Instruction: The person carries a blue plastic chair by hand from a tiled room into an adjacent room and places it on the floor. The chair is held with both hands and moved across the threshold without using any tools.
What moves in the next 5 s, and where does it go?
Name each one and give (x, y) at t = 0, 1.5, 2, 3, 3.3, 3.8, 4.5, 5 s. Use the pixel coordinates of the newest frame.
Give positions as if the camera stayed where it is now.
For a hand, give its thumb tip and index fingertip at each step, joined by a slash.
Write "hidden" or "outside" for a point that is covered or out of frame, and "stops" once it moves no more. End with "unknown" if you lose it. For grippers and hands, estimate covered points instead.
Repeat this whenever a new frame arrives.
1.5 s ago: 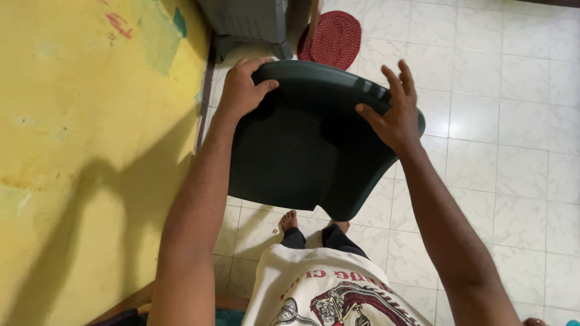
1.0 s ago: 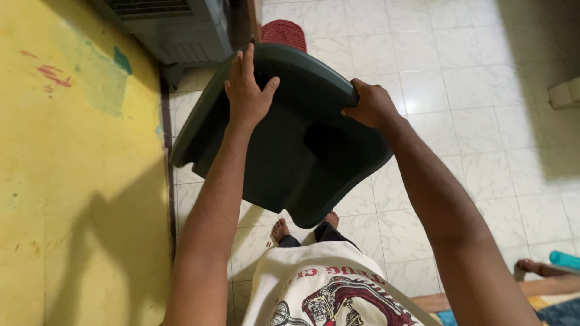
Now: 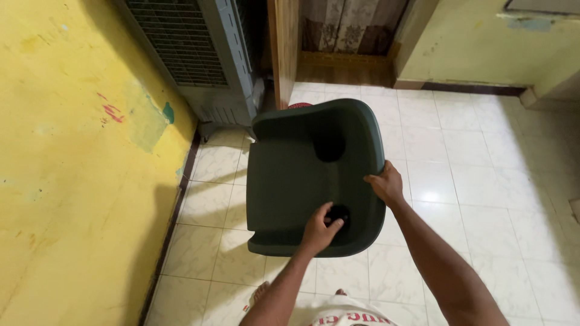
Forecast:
blue plastic chair: (313, 178) (353, 198) (359, 199) (371, 194) (397, 180) (409, 172) (381, 160) (373, 157)
left hand: (341, 221)/(330, 203) (386, 271)/(382, 249) (377, 238)/(368, 239) (359, 249)/(355, 249) (369, 218)/(361, 216) (366, 188)/(345, 188) (335, 175)/(324, 179) (326, 173)/(316, 178)
right hand: (366, 178)/(377, 170) (411, 218)/(422, 219) (410, 229)/(427, 198) (430, 234)/(428, 204) (447, 234)/(452, 213) (453, 222)/(448, 220) (431, 203)/(455, 200) (425, 196)/(442, 201)

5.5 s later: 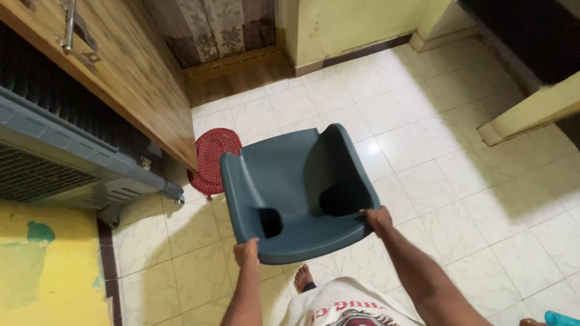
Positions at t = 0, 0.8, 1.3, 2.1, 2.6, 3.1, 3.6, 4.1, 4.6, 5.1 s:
blue plastic chair: (295, 195) (306, 166) (332, 154) (327, 131) (325, 121) (342, 109) (349, 110) (385, 106) (400, 106) (391, 94)
left hand: (257, 238)/(246, 245) (282, 214)/(279, 218) (296, 192)/(282, 192) (274, 143)/(266, 145) (275, 135)/(266, 138) (302, 135)/(291, 140) (310, 136)/(300, 138) (336, 114)/(328, 111) (349, 87)/(345, 84) (341, 78)/(337, 77)
right hand: (360, 210)/(374, 210) (376, 162)/(381, 160) (400, 169)/(402, 172) (375, 171)/(377, 176) (372, 156)/(369, 161) (398, 132)/(408, 141) (403, 132)/(414, 137) (426, 152)/(430, 161) (407, 160)/(407, 172) (400, 140)/(399, 149)

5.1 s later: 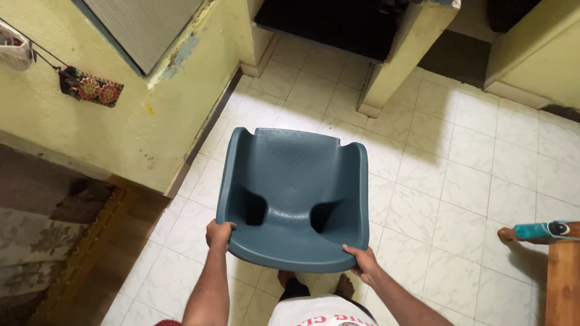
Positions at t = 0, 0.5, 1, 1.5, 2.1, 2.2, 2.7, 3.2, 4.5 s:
blue plastic chair: (294, 199) (298, 183) (314, 163) (336, 165) (344, 175) (348, 180) (361, 197) (366, 200) (366, 183)
left hand: (234, 226)/(227, 224) (245, 208)/(227, 206) (296, 222)/(276, 197) (325, 236)/(300, 213) (320, 253)/(306, 229) (321, 261)/(308, 235) (337, 268)/(334, 255) (328, 257)/(329, 245) (339, 231)/(339, 228)
right hand: (345, 246)/(348, 247) (361, 207)/(361, 213) (382, 168)/(386, 171) (393, 171)/(404, 163) (404, 189)/(404, 193) (408, 197)/(408, 202) (414, 231)/(413, 240) (410, 241)/(406, 252) (411, 217)/(404, 223)

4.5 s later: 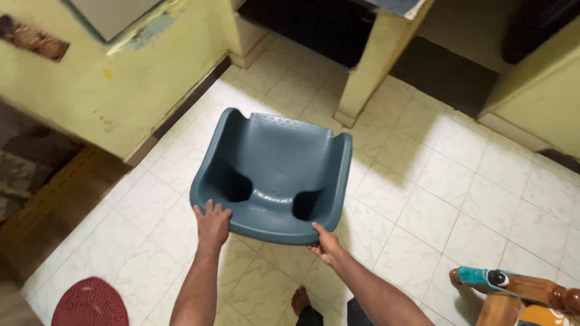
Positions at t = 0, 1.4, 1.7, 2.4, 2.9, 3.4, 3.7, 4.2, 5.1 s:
blue plastic chair: (274, 178) (312, 187) (305, 199) (323, 201) (336, 198) (366, 183) (366, 185) (365, 184) (412, 189)
left hand: (225, 217)/(229, 216) (284, 255)/(286, 238) (265, 269)/(270, 248) (281, 258)/(289, 244) (298, 259)/(302, 243) (355, 249)/(356, 234) (360, 252)/(360, 237) (385, 252)/(365, 237) (361, 224)/(372, 217)
right hand: (315, 223)/(311, 229) (362, 209)/(360, 218) (353, 229)/(352, 234) (370, 236)/(368, 243) (380, 229)/(376, 237) (420, 197)/(417, 204) (420, 204)/(417, 209) (426, 204)/(437, 192) (440, 251)/(461, 255)

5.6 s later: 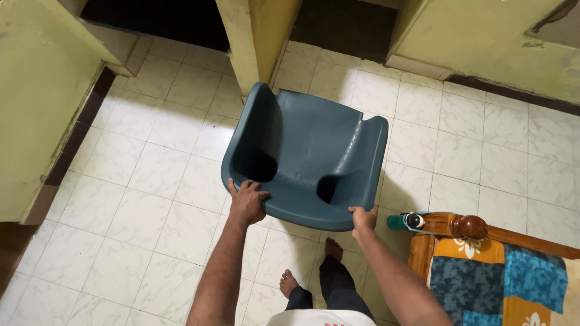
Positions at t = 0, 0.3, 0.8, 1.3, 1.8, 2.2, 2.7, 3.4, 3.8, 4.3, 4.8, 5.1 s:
blue plastic chair: (306, 158) (307, 159) (323, 149) (340, 128) (349, 124) (351, 131) (376, 130) (411, 113) (403, 105) (386, 100) (385, 100) (380, 91)
left hand: (260, 205)/(270, 196) (260, 208)/(269, 197) (289, 203)/(294, 192) (338, 193)/(328, 175) (349, 187)/(344, 169) (340, 191)/(342, 176) (336, 177)/(347, 172) (366, 126)/(367, 129) (356, 119)/(356, 121) (339, 118)/(341, 120) (340, 122)/(346, 124) (336, 114)/(342, 114)
right hand: (351, 209)/(372, 203) (350, 210)/(373, 205) (378, 184)/(384, 183) (405, 141)/(407, 139) (412, 137)/(417, 136) (411, 149)/(416, 150) (424, 172)/(426, 171) (429, 175)/(428, 181) (422, 164)/(422, 171) (412, 154)/(414, 161) (415, 154)/(418, 163) (415, 141)/(419, 149)

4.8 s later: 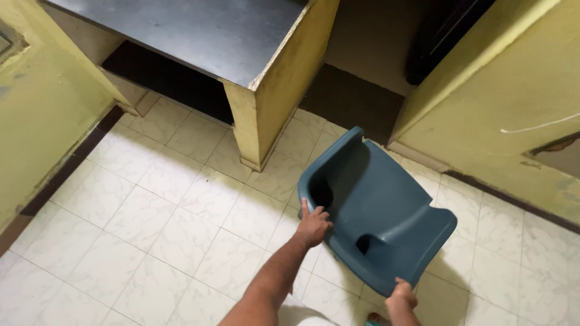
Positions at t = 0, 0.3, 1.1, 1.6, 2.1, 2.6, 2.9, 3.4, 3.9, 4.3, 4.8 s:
blue plastic chair: (373, 212) (369, 202) (371, 191) (374, 197) (421, 212) (424, 208) (420, 201) (416, 197) (446, 194) (466, 196) (479, 200)
left hand: (324, 228)/(330, 230) (321, 219)/(327, 220) (329, 224)/(339, 220) (325, 229)/(335, 222) (365, 207)/(368, 207) (369, 192)/(375, 194) (367, 185)/(373, 187) (360, 182)/(371, 184) (385, 201)/(396, 200) (416, 216)/(424, 211) (438, 225)/(444, 216)
right hand: (397, 276)/(400, 284) (399, 261)/(403, 269) (405, 249)/(412, 256) (400, 254)/(401, 257) (408, 277)/(405, 281) (405, 269)/(398, 272) (402, 265)/(396, 266) (402, 257)/(399, 260) (473, 245)/(470, 250) (496, 247)/(494, 251) (506, 253)/(503, 255)

